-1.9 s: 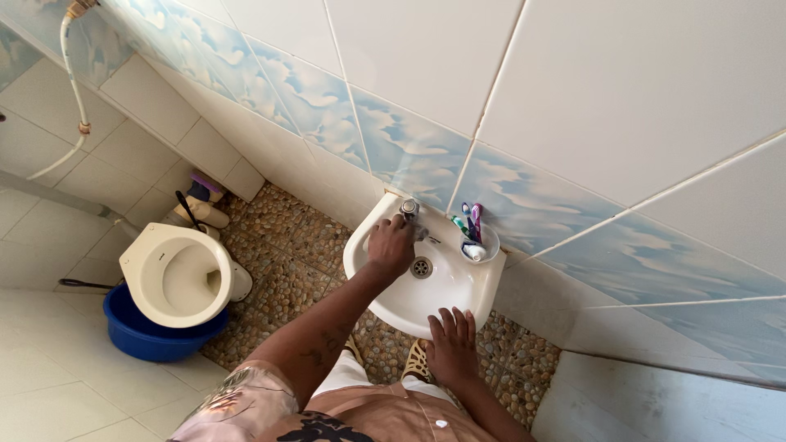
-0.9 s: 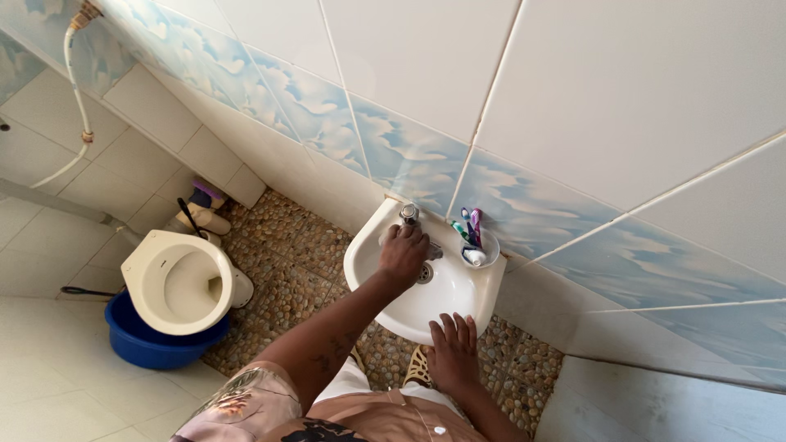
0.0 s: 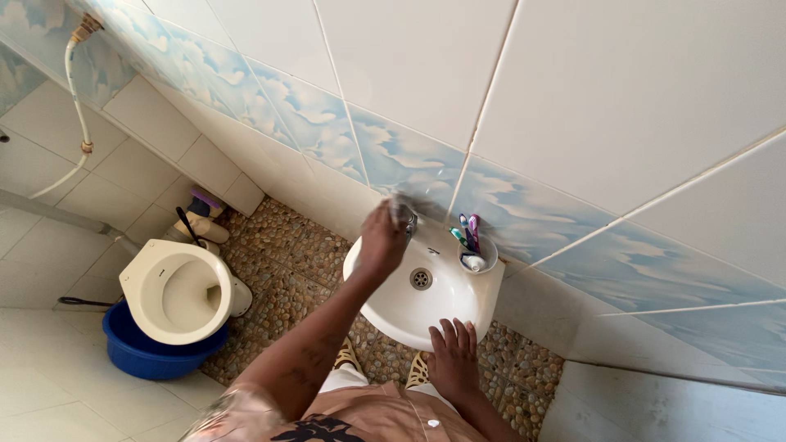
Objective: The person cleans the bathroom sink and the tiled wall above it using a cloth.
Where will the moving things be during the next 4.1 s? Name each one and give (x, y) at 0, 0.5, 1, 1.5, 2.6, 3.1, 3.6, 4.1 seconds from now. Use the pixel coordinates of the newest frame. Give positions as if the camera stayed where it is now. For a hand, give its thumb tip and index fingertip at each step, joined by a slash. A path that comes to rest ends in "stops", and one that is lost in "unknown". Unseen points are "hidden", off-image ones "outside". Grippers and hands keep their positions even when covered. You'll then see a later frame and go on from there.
grey-brown patterned cloth: (397, 206) (406, 214) (368, 210) (411, 215) (406, 213) (408, 216) (385, 220) (409, 215)
left hand: (408, 220)/(391, 205) (415, 216)/(399, 214) (368, 201)/(369, 209) (425, 224)/(400, 212) (410, 219)/(396, 225) (416, 230)/(398, 216) (388, 219)/(383, 224) (420, 222)/(396, 203)

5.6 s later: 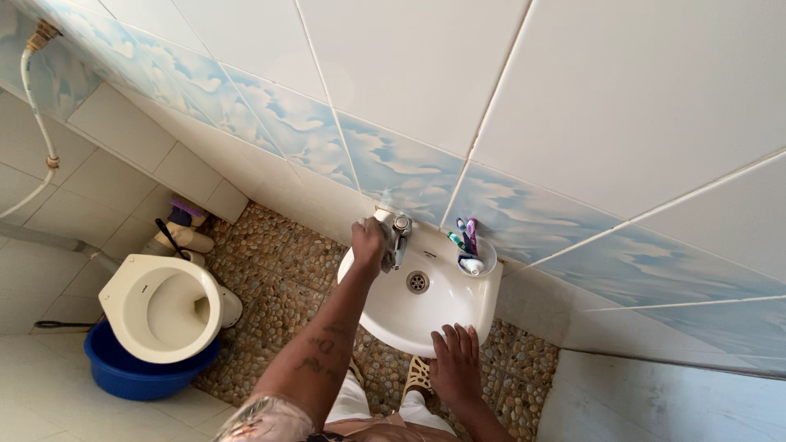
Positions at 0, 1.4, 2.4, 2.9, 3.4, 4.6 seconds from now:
grey-brown patterned cloth: (384, 249) (402, 256) (403, 257) (396, 250) (422, 286) (398, 297)
left hand: (373, 216)/(375, 225) (408, 238)/(403, 235) (409, 237)/(409, 240) (397, 235)/(397, 236) (424, 298)/(430, 292) (402, 307)/(406, 293)

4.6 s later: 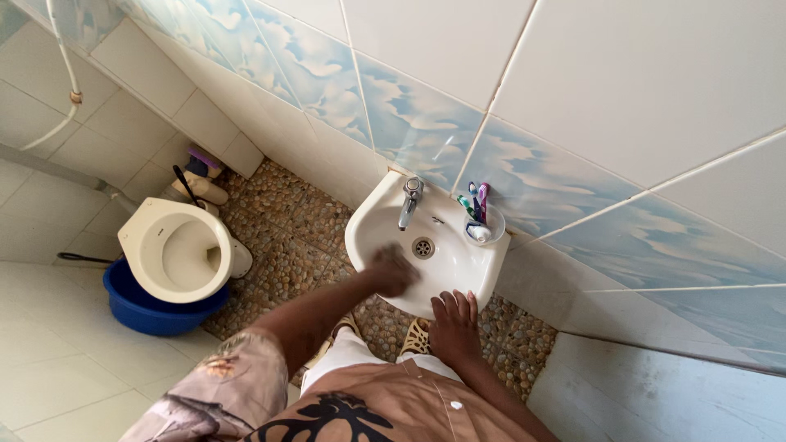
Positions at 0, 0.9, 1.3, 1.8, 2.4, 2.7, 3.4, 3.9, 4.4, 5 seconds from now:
grey-brown patterned cloth: (395, 262) (384, 242) (378, 247) (381, 259) (436, 267) (395, 270) (406, 270) (373, 251) (361, 246) (363, 248)
left hand: (398, 271)/(403, 258) (409, 259)/(401, 234) (391, 267)/(389, 248) (413, 273)/(409, 263) (446, 274)/(439, 254) (413, 284)/(410, 271) (430, 277)/(419, 270) (394, 273)/(382, 258) (382, 266)/(389, 237) (355, 260)/(382, 252)
right hand: (432, 324)/(435, 299) (442, 325)/(452, 292) (447, 325)/(455, 290) (461, 323)/(476, 288) (459, 330)/(473, 288) (464, 330)/(477, 287) (462, 330)/(477, 288) (464, 330)/(480, 291) stops

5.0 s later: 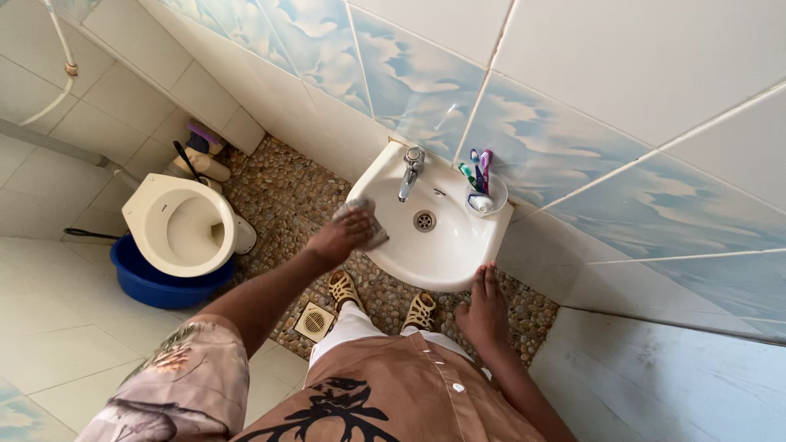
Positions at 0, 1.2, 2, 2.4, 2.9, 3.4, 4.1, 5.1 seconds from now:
grey-brown patterned cloth: (362, 223) (451, 276) (456, 263) (438, 275) (453, 262) (437, 263) (449, 244) (383, 213)
left hand: (354, 236)/(381, 227) (440, 306)/(459, 274) (444, 293)/(472, 270) (420, 291)/(451, 280) (476, 273)/(453, 258) (445, 273)/(441, 265) (462, 259)/(461, 242) (395, 237)/(396, 214)
right hand: (465, 305)/(486, 267) (487, 294)/(501, 272) (487, 301)/(500, 288) (478, 295)/(492, 281) (471, 296)/(482, 286) (459, 299)/(473, 264) (461, 308)/(477, 265) (467, 310)/(480, 267)

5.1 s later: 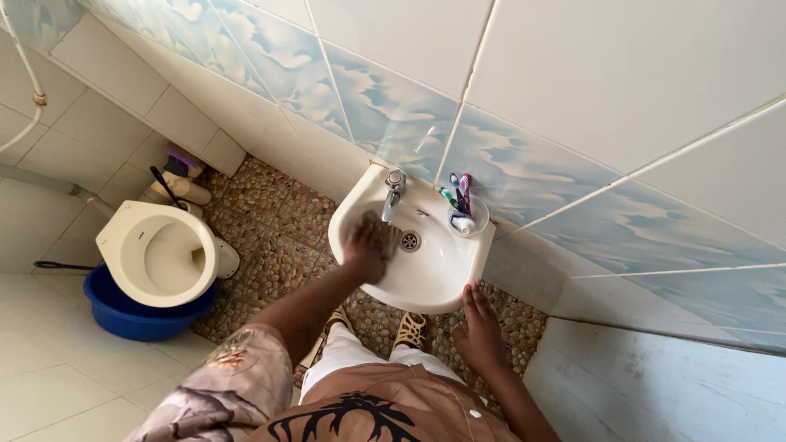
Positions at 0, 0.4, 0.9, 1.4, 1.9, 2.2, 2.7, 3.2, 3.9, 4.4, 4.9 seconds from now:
grey-brown patterned cloth: (373, 235) (357, 235) (352, 216) (354, 217) (358, 207) (375, 256) (379, 263) (385, 256) (413, 289) (400, 267) (394, 288)
left hand: (386, 257)/(386, 234) (374, 257)/(377, 230) (349, 237)/(366, 206) (350, 241)/(359, 207) (363, 231)/(368, 199) (377, 268)/(380, 258) (388, 279)/(383, 280) (404, 275)/(393, 263) (412, 298)/(419, 286) (375, 268)/(391, 256) (377, 271)/(395, 267)
right hand: (459, 328)/(469, 285) (457, 323)/(472, 281) (456, 320)/(472, 280) (453, 320)/(472, 278) (454, 317)/(475, 279) (451, 312)/(479, 276) (454, 315)/(483, 279) (456, 317)/(482, 279) (455, 317)/(483, 278) (440, 266)/(440, 253) (420, 260)/(413, 244)

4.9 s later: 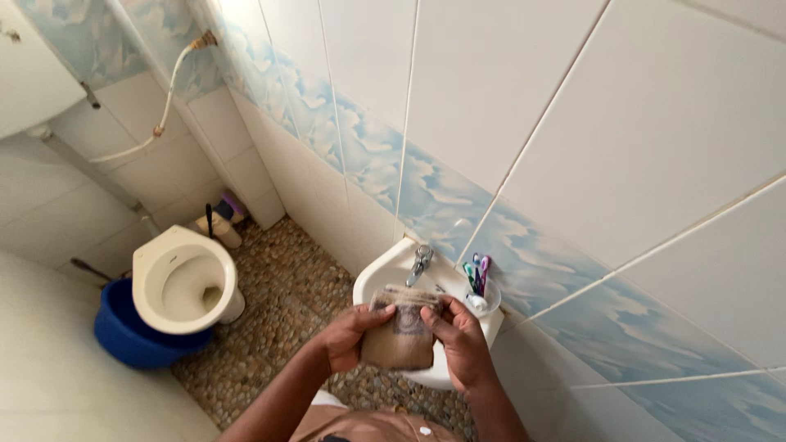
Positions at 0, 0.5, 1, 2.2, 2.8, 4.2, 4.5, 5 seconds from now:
grey-brown patterned cloth: (400, 329) (380, 276) (353, 174) (427, 200) (442, 155) outside outside outside
left hand: (391, 308)/(405, 313) (366, 252)/(391, 262) (347, 157)/(359, 166) (426, 214)/(454, 209) (440, 176)/(469, 158) (563, 10)/outside outside outside
right hand: (430, 309)/(426, 296) (405, 258)/(408, 247) (426, 255)/(439, 248) (435, 264)/(447, 256) (475, 261)/(485, 259) (704, 53)/outside stops

